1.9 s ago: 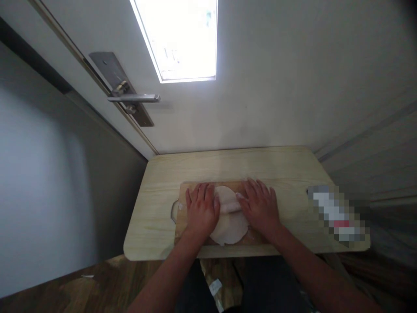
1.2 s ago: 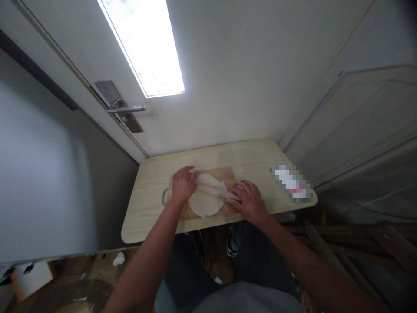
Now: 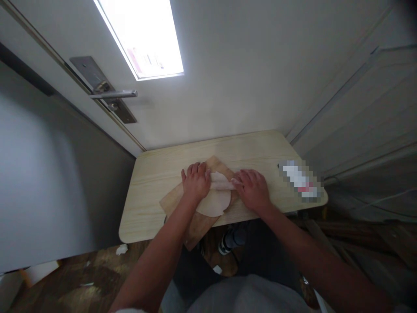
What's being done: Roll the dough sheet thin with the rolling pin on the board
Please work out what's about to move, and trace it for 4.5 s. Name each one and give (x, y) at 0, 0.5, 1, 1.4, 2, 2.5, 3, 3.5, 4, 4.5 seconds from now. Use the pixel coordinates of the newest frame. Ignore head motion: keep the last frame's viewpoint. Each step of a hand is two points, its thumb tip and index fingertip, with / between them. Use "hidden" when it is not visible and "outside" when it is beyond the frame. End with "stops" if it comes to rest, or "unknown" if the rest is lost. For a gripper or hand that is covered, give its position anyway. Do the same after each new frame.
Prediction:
wooden rolling pin: (222, 185) (221, 178) (221, 173) (220, 170) (225, 184) (218, 178) (214, 174) (211, 172) (208, 170) (207, 168)
left hand: (208, 172)/(207, 165) (209, 162)/(208, 157) (208, 154)/(205, 155) (207, 150)/(203, 153) (212, 180)/(205, 171) (204, 175)/(200, 168) (200, 167)/(199, 164) (196, 161)/(195, 162) (193, 154)/(192, 157) (192, 151)/(190, 154)
right hand: (234, 182)/(236, 176) (233, 167)/(235, 162) (232, 158)/(235, 156) (231, 153)/(235, 154) (237, 176)/(239, 171) (229, 166)/(231, 164) (224, 160)/(227, 159) (218, 159)/(222, 157) (212, 156)/(217, 156) (212, 155)/(216, 154)

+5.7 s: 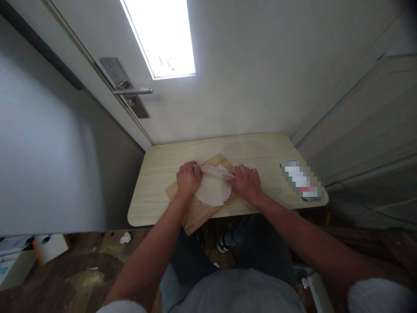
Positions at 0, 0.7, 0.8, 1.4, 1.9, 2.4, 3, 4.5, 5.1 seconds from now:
wooden rolling pin: (217, 173) (220, 179) (221, 180) (225, 178) (227, 173) (229, 168) (229, 168) (227, 176) (222, 174)
left hand: (198, 165)/(197, 164) (195, 183)/(193, 182) (195, 183)/(193, 181) (212, 164)/(211, 157) (214, 158)/(214, 151) (215, 152)/(214, 147) (216, 156)/(215, 152) (205, 194)/(196, 181) (205, 165)/(203, 160)
right hand: (225, 177)/(233, 174) (230, 182)/(239, 184) (231, 183)/(239, 184) (233, 181)/(245, 178) (236, 169)/(246, 171) (240, 153)/(248, 161) (242, 156)/(247, 163) (246, 171)/(250, 180) (234, 164)/(237, 167)

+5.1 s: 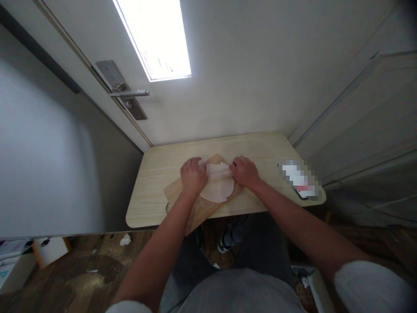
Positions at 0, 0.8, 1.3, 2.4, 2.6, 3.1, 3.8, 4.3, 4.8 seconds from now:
wooden rolling pin: (220, 175) (218, 168) (217, 165) (220, 175) (219, 176) (215, 173) (212, 168) (213, 165) (230, 178)
left hand: (203, 166)/(201, 161) (206, 154)/(203, 156) (204, 147)/(201, 151) (209, 170)/(205, 163) (210, 173)/(205, 165) (208, 169)/(205, 162) (203, 155)/(202, 152) (207, 162)/(204, 159) (219, 168)/(216, 162)
right hand: (231, 164)/(234, 167) (227, 153)/(229, 154) (225, 148)/(228, 150) (230, 168)/(233, 160) (224, 165)/(227, 156) (216, 162)/(219, 155) (214, 147)/(217, 146) (216, 158)/(221, 155) (242, 171)/(248, 174)

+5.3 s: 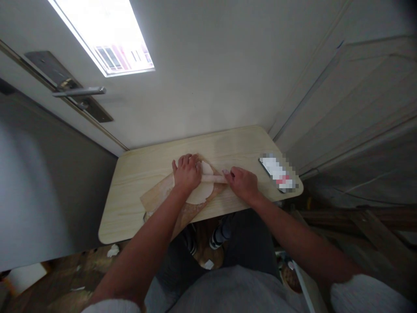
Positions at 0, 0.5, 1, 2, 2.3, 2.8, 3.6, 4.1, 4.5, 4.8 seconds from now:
wooden rolling pin: (211, 178) (214, 172) (213, 166) (211, 187) (212, 182) (212, 176) (213, 165) (213, 170) (220, 168) (220, 167)
left hand: (199, 164)/(198, 157) (201, 154)/(200, 148) (201, 144)/(199, 141) (200, 182)/(195, 168) (201, 173)/(196, 162) (202, 162)/(201, 153) (203, 148)/(201, 142) (196, 160)/(192, 153) (209, 193)/(204, 183) (211, 192)/(208, 188)
right hand: (225, 172)/(232, 178) (225, 164)/(232, 171) (225, 157)/(232, 165) (224, 191)/(231, 188) (224, 182)/(230, 172) (224, 170)/(228, 164) (224, 152)/(227, 152) (219, 180)/(225, 175) (226, 182)/(233, 181) (227, 182)/(233, 181)

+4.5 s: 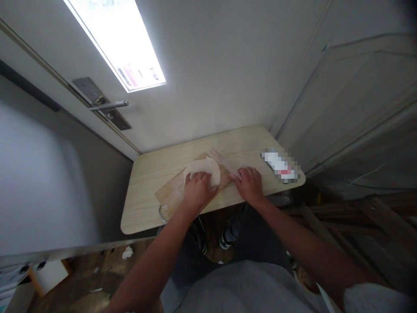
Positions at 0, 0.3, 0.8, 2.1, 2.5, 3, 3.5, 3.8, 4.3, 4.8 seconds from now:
wooden rolling pin: (225, 163) (225, 163) (226, 161) (216, 180) (217, 183) (220, 180) (220, 179) (221, 176) (221, 174) (221, 171)
round dough sheet: (201, 175) (201, 174) (200, 175) (198, 187) stops
left hand: (216, 186)/(211, 177) (218, 184)/(214, 181) (221, 182)/(219, 182) (196, 195)/(197, 190) (204, 162)/(202, 156) (210, 157)/(210, 157) (208, 154)/(207, 157) (209, 151)/(208, 156) (205, 150)/(204, 150) (217, 195)/(212, 180)
right hand: (231, 176)/(237, 175) (232, 176)/(238, 175) (234, 175)/(238, 175) (225, 189)/(231, 186) (225, 191)/(231, 188) (227, 185)/(236, 188) (228, 182)/(237, 186) (231, 177)/(238, 183) (233, 181)/(242, 186) (232, 182)/(242, 189)

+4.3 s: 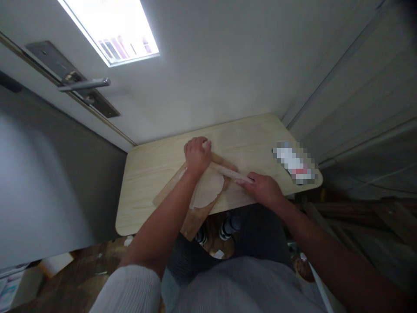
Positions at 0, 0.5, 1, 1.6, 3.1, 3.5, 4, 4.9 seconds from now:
wooden rolling pin: (226, 171) (226, 168) (219, 185) (218, 188) (218, 181) (218, 184) (221, 181) (223, 178)
left hand: (208, 143)/(206, 143) (221, 196)/(216, 178) (207, 208)/(204, 193) (203, 169)/(201, 158) (205, 158)/(204, 156) (204, 166)/(200, 156) (210, 158)/(210, 150) (213, 151)/(212, 145)
right hand: (239, 180)/(249, 185) (239, 182)/(250, 189) (229, 197)/(239, 198) (230, 191)/(242, 189) (229, 185)/(237, 180) (226, 194)/(233, 187) (230, 189)/(240, 188) (232, 187)/(242, 187)

